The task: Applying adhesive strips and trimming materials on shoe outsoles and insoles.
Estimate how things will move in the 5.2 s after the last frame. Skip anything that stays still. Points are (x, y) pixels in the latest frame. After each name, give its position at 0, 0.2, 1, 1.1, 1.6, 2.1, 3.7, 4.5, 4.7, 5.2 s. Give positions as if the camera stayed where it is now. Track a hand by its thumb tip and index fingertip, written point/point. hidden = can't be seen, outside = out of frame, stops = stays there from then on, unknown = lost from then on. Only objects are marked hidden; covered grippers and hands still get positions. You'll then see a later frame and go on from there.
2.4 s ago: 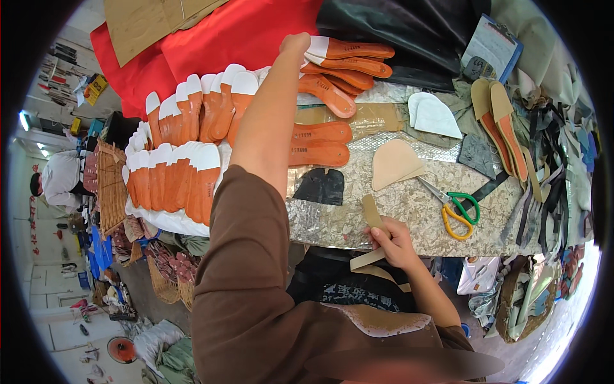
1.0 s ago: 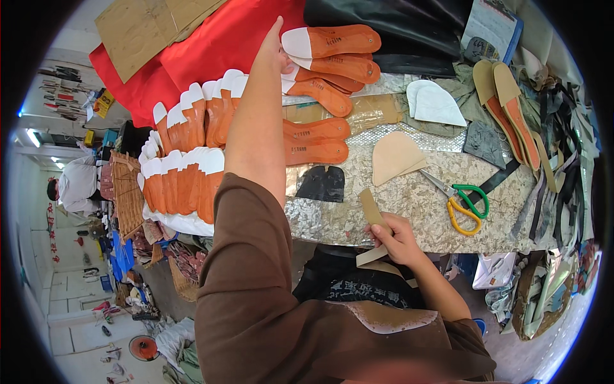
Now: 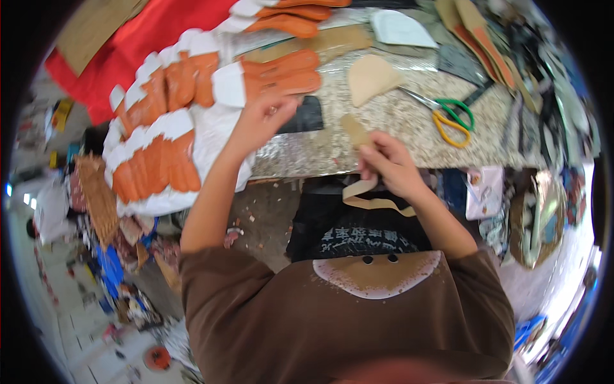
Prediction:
tan strip: (365, 184) (348, 206) (344, 226) (335, 243) (370, 238) stops
black strip: hidden hidden (380, 183) (380, 183) (363, 178) (368, 186) (351, 186) (423, 181) (439, 199) (467, 254)
left hand: (291, 108)/(294, 100) (309, 161)/(310, 148) (197, 222)/(196, 224) (209, 232)/(207, 233) (305, 233)/(299, 224) (330, 211)/(327, 187) (325, 198)/(335, 175) (389, 210)/(389, 202) (368, 198)/(365, 197) (437, 205)/(451, 177)
right hand: (361, 150)/(357, 152) (322, 179)/(320, 179) (480, 232)/(483, 227) (466, 246)/(468, 237) (370, 199)/(374, 186) (388, 200)/(390, 199) (366, 192)/(371, 196) (480, 183)/(470, 180) (545, 231)/(544, 228) (566, 262)/(569, 249)

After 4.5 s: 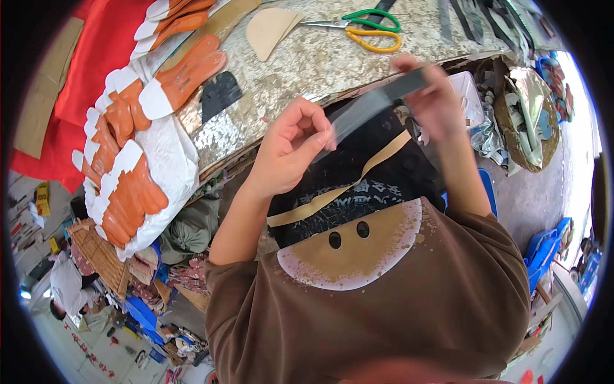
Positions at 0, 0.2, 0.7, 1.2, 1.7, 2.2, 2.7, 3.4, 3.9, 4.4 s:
black strip: (374, 101) (411, 121) (458, 164) (358, 104) (290, 121) (279, 117) (270, 111) (304, 91) (297, 94) (316, 83)
beige toe-cap pieces: (271, 30) (271, 30) (271, 30) (271, 30) (277, 33) (276, 23) outside hidden hidden hidden
scissors with green and yellow handles: (357, 28) (357, 28) (357, 28) (357, 28) (357, 28) (357, 28) (357, 28) (357, 28) (363, 31) (365, 112)
left hand: (328, 137)/(324, 127) (307, 136)/(303, 135) (386, 112)/(388, 74) (366, 122)/(378, 124) (289, 132)/(299, 124) (275, 123)/(285, 119) (269, 110)/(283, 108) (268, 79)/(288, 81) (281, 90)/(289, 97) (300, 90)/(306, 97)
right hand: (435, 76)/(421, 77) (541, 126)/(539, 123) (575, 153)/(573, 139) (311, 7)/outside (285, 26)/(291, 10) (283, 14)/(284, 3) outside (333, 96)/(342, 106) (386, 34)/(372, 15) (372, 140)/(357, 96)

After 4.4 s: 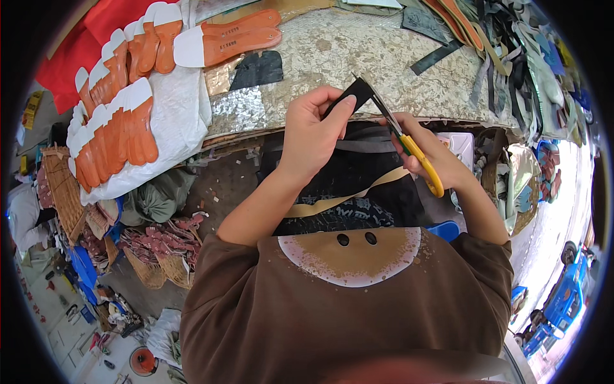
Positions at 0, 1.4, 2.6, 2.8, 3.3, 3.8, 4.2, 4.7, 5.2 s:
black strip: (353, 98) (345, 159) (381, 69) (362, 66) (342, 69) (358, 75) (362, 78) (434, 73) (332, 83)
scissors with green and yellow handles: (403, 139) (410, 65) stops
orange insole with white toe: (228, 45) (228, 45) (228, 45) (215, 48) (208, 59) (121, 100) (82, 169) (254, 84) (284, 78)
orange insole with white toe: (235, 26) (235, 26) (235, 26) (235, 26) (233, 40) (273, 47) (269, 32) (260, 34) (260, 34)
left hand: (352, 99)/(354, 107) (346, 146)/(351, 140) (258, 58)/(245, 28) (284, 46)/(269, 23) (274, 82)/(269, 57) (106, 138)/(94, 96) (40, 211)/(36, 170) (297, 68)/(280, 44) (253, 81)/(247, 77)
right hand: (400, 164)/(388, 123) (369, 166)/(351, 133) (370, 38)/(361, 52) (325, 16)/(321, 30) (281, 29)/(285, 29) (334, 18)/(335, 29) (326, 13)/(329, 19) (462, 6)/(440, 4) (269, 59)/(270, 48)

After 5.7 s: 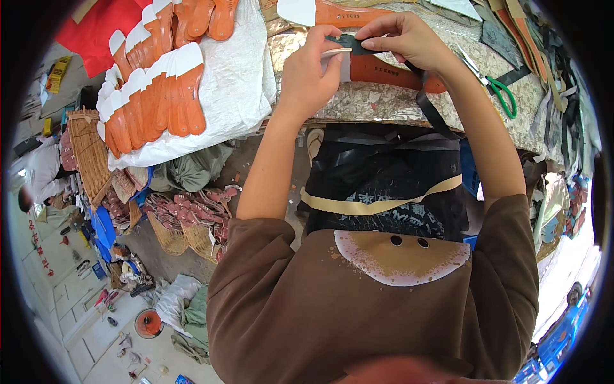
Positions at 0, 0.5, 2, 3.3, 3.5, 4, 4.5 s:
black strip: (420, 91) (422, 85) (382, 60) (430, 104) (438, 109) (400, 57) (367, 51)
orange insole with white toe: (384, 71) (380, 70) (373, 73) (373, 102) (387, 115) (368, 113) (370, 120)
left hand: (341, 56)/(336, 37) (340, 53)/(337, 35) (368, 52)/(367, 50) (423, 113)/(405, 100) (418, 125)/(401, 111) (378, 84)/(384, 80) (394, 85)/(387, 70)
right hand: (366, 44)/(361, 39) (361, 45)/(359, 41) (385, 55)/(391, 49) (441, 101)/(466, 112) (459, 112)/(481, 131) (453, 107)/(455, 102) (396, 106)/(409, 102)

